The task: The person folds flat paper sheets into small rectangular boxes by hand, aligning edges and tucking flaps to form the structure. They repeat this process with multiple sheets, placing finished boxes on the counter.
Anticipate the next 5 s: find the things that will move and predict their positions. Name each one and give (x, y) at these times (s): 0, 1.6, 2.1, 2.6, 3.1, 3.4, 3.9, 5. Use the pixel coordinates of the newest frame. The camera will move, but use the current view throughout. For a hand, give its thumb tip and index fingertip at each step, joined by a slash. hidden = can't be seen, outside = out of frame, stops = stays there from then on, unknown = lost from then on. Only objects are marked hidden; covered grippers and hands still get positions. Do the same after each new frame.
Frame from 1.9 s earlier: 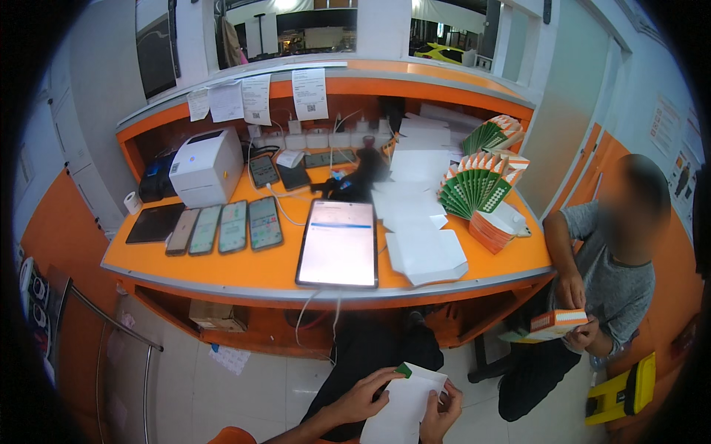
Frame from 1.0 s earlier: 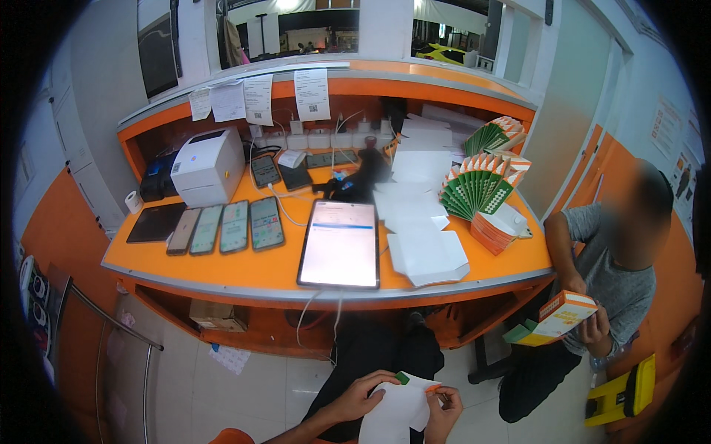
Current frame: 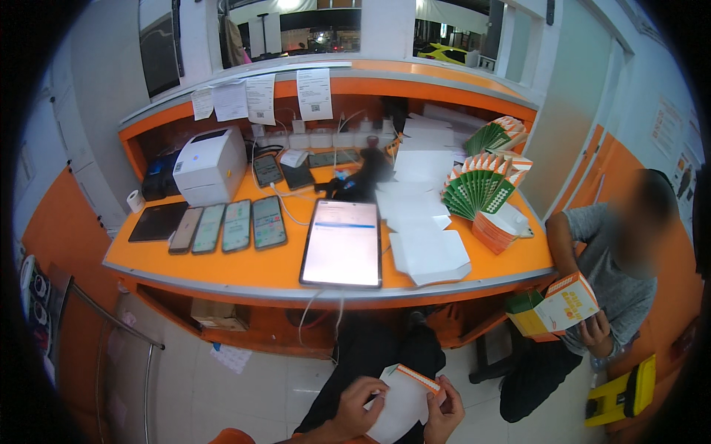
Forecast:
orange, green and white paper box: (402, 404) (399, 400) (394, 402) (391, 402) (395, 398) (401, 395) (399, 395) (400, 388)
left hand: (383, 395)/(386, 383) (411, 402)/(414, 393) (408, 400)/(414, 391) (405, 400)/(413, 391) (413, 405)/(421, 393) (423, 403)/(431, 391) (421, 406)/(430, 394) (400, 431)/(399, 421)
right hand: (434, 392)/(441, 380) (424, 400)/(423, 393) (422, 404)/(424, 396) (419, 405)/(419, 400) (419, 405)/(424, 399) (431, 405)/(436, 400) (426, 407)/(431, 403) (420, 423)/(424, 414)

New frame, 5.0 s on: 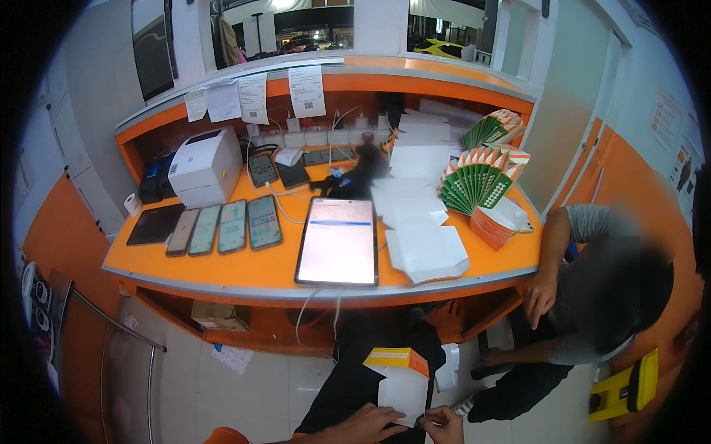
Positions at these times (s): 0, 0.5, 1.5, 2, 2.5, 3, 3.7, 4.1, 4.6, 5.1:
left hand: (401, 430)/(400, 419) (406, 426)/(405, 423) (407, 427)/(407, 426) (407, 427)/(407, 426) (408, 424)/(408, 424) (407, 423)/(409, 421) (410, 421)/(415, 416) stops
right hand: (421, 421)/(425, 413) (415, 426)/(416, 423) (414, 427)/(414, 425) (415, 425)/(418, 424) stops

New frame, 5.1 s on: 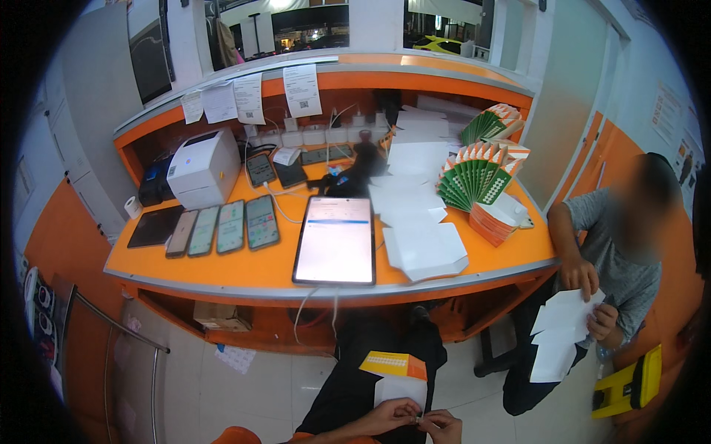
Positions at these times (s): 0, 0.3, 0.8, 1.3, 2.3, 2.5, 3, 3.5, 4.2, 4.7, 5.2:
orange, green and white paper box: (398, 384) (398, 384) (402, 383) (395, 406) (396, 423) (399, 423) (396, 424) (395, 424) (395, 419) (393, 418) (397, 401)
left hand: (414, 420)/(419, 412) (414, 420)/(418, 413) (419, 417)/(421, 404) (418, 406)/(418, 397) (399, 403)/(402, 400) (407, 404)/(407, 404) (407, 397)/(399, 404) (408, 397)/(396, 404) (399, 388)/(398, 398) (392, 399)/(399, 403) (394, 396)/(386, 387)
right hand: (420, 423)/(422, 422) (419, 421)/(421, 421) (418, 419)/(423, 419) (434, 427)/(442, 407) (421, 418)/(421, 412) (423, 412)/(423, 420) (421, 409)/(422, 422) (422, 403)/(423, 417) (429, 401)/(427, 412) (432, 403)/(431, 405) (413, 401)/(439, 388)

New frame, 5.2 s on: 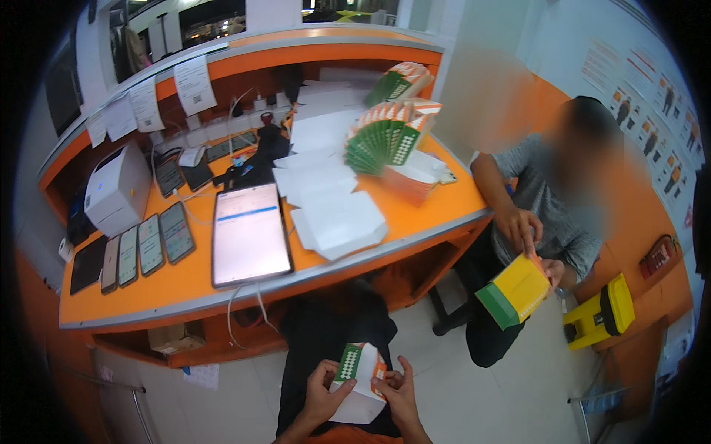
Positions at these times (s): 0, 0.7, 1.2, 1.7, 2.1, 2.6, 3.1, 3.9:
orange, green and white paper box: (359, 384) (352, 349) (307, 348) (306, 352) (316, 359) (365, 355) (470, 139) (403, 141)
left hand: (353, 380)/(342, 373) (352, 365)/(343, 349) (299, 350)/(296, 345) (303, 352)/(301, 345) (316, 360)/(319, 355) (367, 365)/(363, 354) (409, 122)/(393, 86) (384, 115)/(382, 101)
right hand: (375, 381)/(398, 360) (393, 374)/(394, 364) (367, 343)/(379, 331) (359, 322)/(362, 314) (361, 355)/(363, 350) (391, 362)/(393, 357) (464, 143)/(464, 130) (419, 158)/(417, 155)

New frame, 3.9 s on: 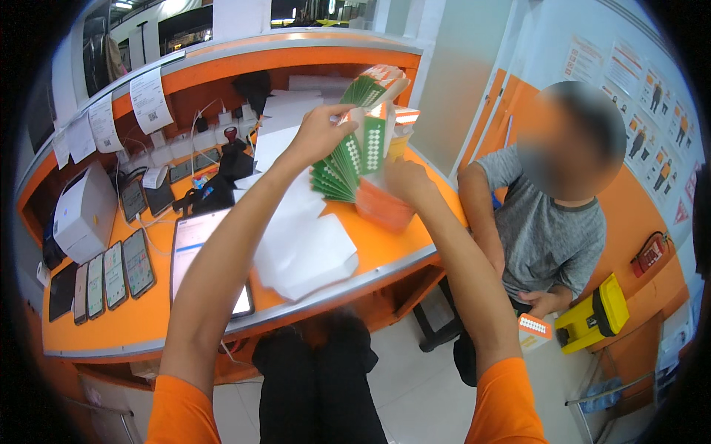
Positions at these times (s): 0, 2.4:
left hand: (354, 125)/(353, 109) outside

